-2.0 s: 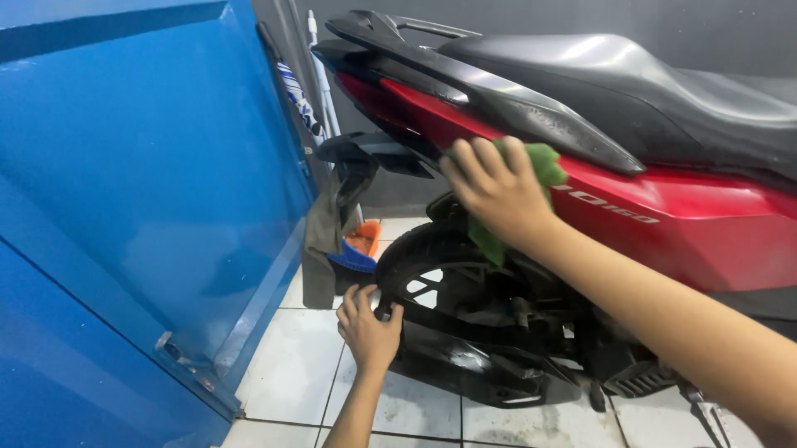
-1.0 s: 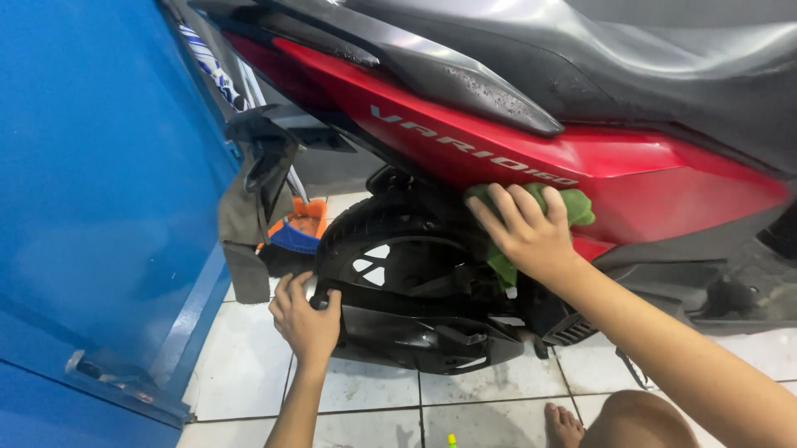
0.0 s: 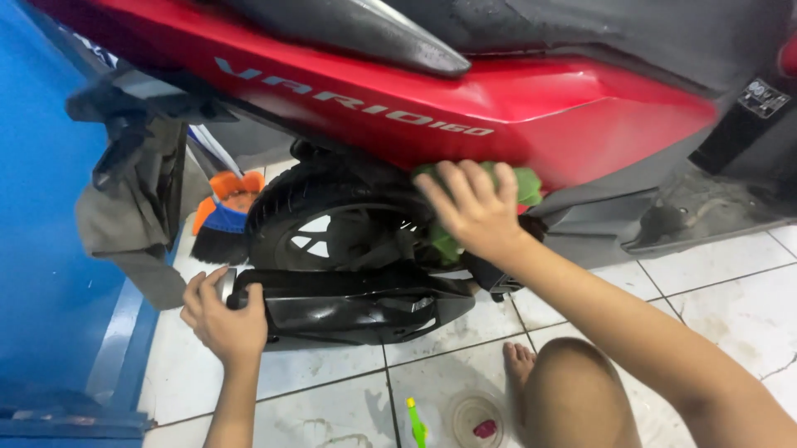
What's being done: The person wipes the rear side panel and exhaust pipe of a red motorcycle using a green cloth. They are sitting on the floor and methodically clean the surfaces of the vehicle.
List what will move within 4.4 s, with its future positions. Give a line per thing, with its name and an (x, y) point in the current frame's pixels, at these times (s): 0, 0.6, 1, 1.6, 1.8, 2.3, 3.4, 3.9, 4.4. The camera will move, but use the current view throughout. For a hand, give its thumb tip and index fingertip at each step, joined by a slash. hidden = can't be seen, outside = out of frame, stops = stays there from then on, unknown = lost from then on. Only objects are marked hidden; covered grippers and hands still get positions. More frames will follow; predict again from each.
green cloth: (479, 202) (502, 209) (516, 217) (530, 220) (520, 220) (520, 223) (535, 185) (555, 172) (554, 168)
right hand: (431, 186)/(426, 183) (469, 195)/(457, 189) (478, 199)/(478, 193) (506, 200)/(509, 193) (491, 198)/(492, 191) (495, 197)/(499, 194) (556, 143)/(564, 128) (560, 119)/(572, 102) (552, 107)/(554, 83)

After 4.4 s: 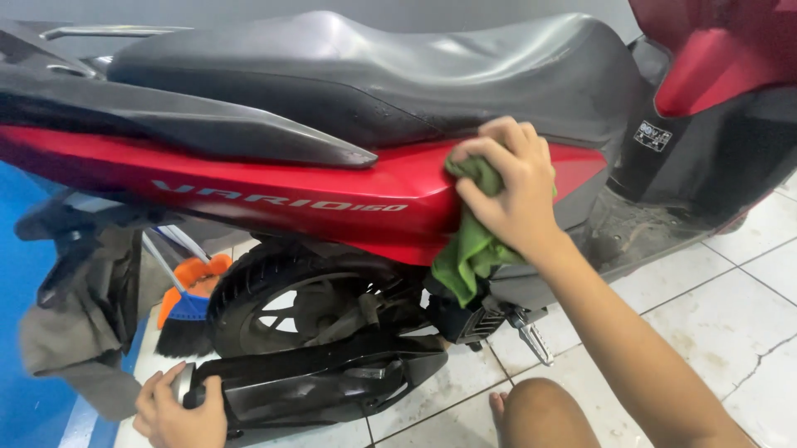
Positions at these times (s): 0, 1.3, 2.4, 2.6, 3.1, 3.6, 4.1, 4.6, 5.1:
green cloth: (476, 230) (421, 238) (502, 419) (522, 444) outside outside outside (255, 443) (233, 424)
left hand: (210, 378)/(186, 370) (214, 379)/(189, 368) (493, 425)/(477, 354) outside/(492, 374) outside/(497, 416) outside outside outside/(227, 431) (145, 393)/(141, 372)
right hand: (464, 181)/(460, 163) (401, 176)/(401, 162) (449, 359)/(460, 326) (461, 377)/(471, 345) (479, 414)/(490, 376) (427, 440)/(407, 401) outside (215, 437)/(204, 410) (218, 424)/(199, 414)

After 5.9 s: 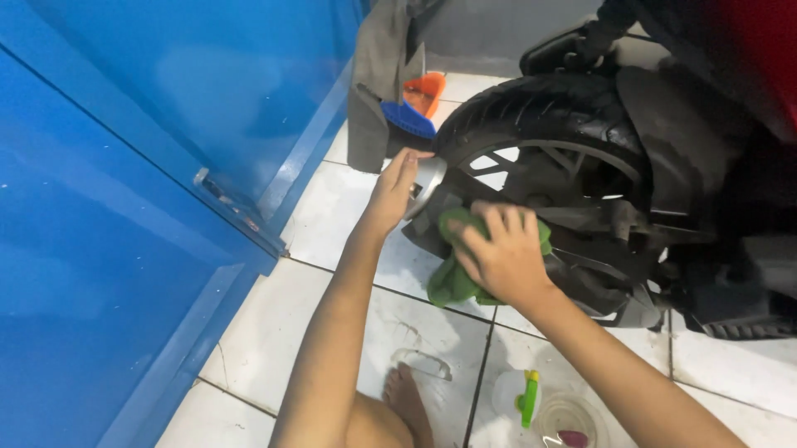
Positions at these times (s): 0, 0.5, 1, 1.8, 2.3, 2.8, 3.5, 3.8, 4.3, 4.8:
green cloth: (471, 255) (468, 252) (454, 258) (491, 258) (462, 242) (488, 253) (549, 272) (500, 262) (564, 284) (592, 300)
right hand: (460, 249)/(458, 228) (440, 253)/(428, 246) (411, 248)/(397, 232) (484, 229)/(488, 217) (454, 203)/(459, 190) (482, 222)/(489, 207) (543, 246)/(547, 234) (496, 246)/(498, 222) (576, 261)/(586, 243) (613, 257)/(620, 252)

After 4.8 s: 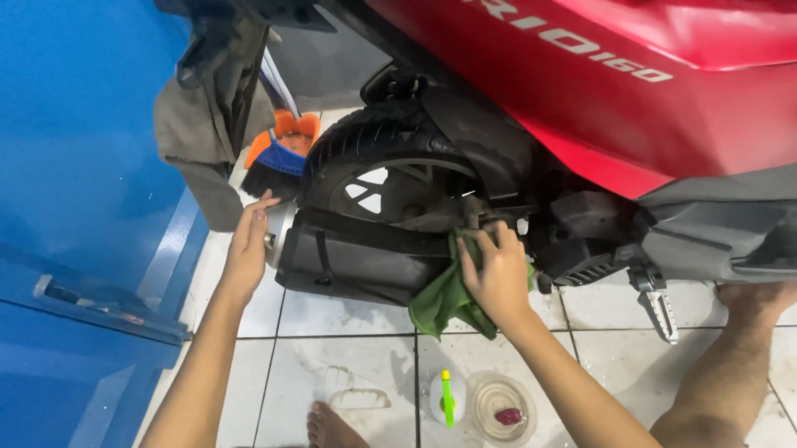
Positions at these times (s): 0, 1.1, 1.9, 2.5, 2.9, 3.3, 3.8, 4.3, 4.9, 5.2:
green cloth: (458, 289) (462, 290) (460, 300) (481, 310) (490, 310) (491, 316) (485, 319) (476, 322) (453, 316) (453, 318)
left hand: (259, 208)/(281, 200) (260, 212)/(274, 196) (261, 214)/(276, 203) (258, 214)/(275, 202) (255, 214)/(270, 200) (254, 214)/(268, 201) (250, 212)/(262, 202) (242, 223)/(254, 208) (256, 213)/(268, 203) (260, 213)/(277, 202)
right hand: (463, 246)/(468, 240) (470, 251)/(479, 246) (483, 272)/(496, 260) (521, 283)/(524, 279) (527, 284)/(531, 281) (524, 288)/(531, 281) (515, 295)/(520, 288) (512, 296)/(514, 291) (467, 286)/(469, 272) (468, 279)/(470, 270)

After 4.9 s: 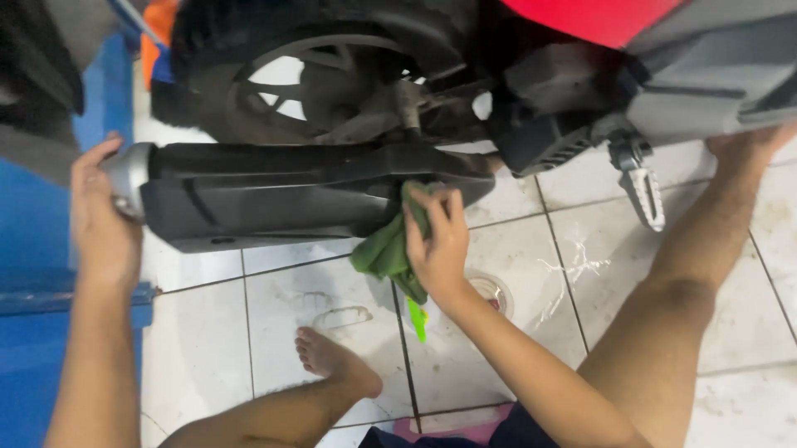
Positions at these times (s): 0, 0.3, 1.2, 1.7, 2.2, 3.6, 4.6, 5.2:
green cloth: (398, 245) (399, 247) (376, 253) (352, 247) (376, 242) (285, 239) (338, 236) (362, 225)
left hand: (94, 170)/(116, 148) (94, 169)/(126, 145) (94, 162)/(118, 138) (85, 160)/(116, 137) (89, 160)/(121, 139) (84, 161)/(126, 134) (90, 163)/(129, 143) (98, 163)/(131, 148)
right hand: (411, 207)/(410, 189) (411, 198)/(412, 186) (378, 209)/(373, 196) (343, 247)/(325, 235) (358, 220)/(345, 216) (252, 265)/(244, 265) (303, 262)/(298, 263) (326, 253)/(326, 255)

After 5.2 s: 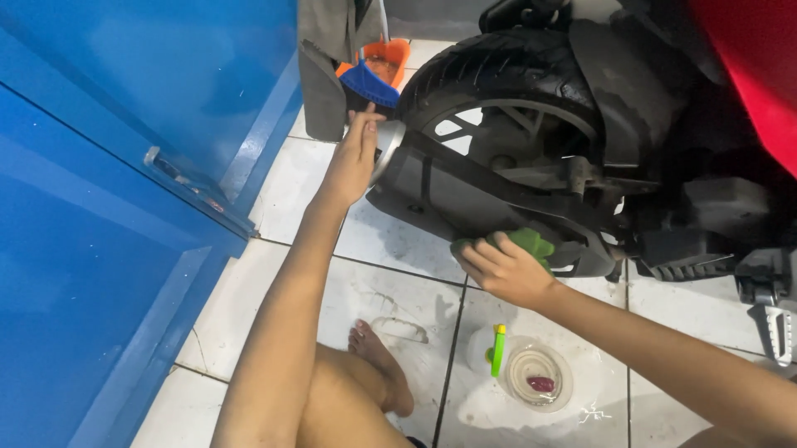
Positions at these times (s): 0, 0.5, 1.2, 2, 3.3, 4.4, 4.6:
green cloth: (513, 249) (523, 253) (527, 274) (539, 285) (546, 296) (563, 292) (550, 293)
right hand: (472, 258)/(470, 260) (474, 265)/(476, 267) (492, 274)/(490, 276) (518, 277)/(497, 268) (601, 287)/(595, 289) (614, 282)/(607, 286) (609, 281)/(599, 285)

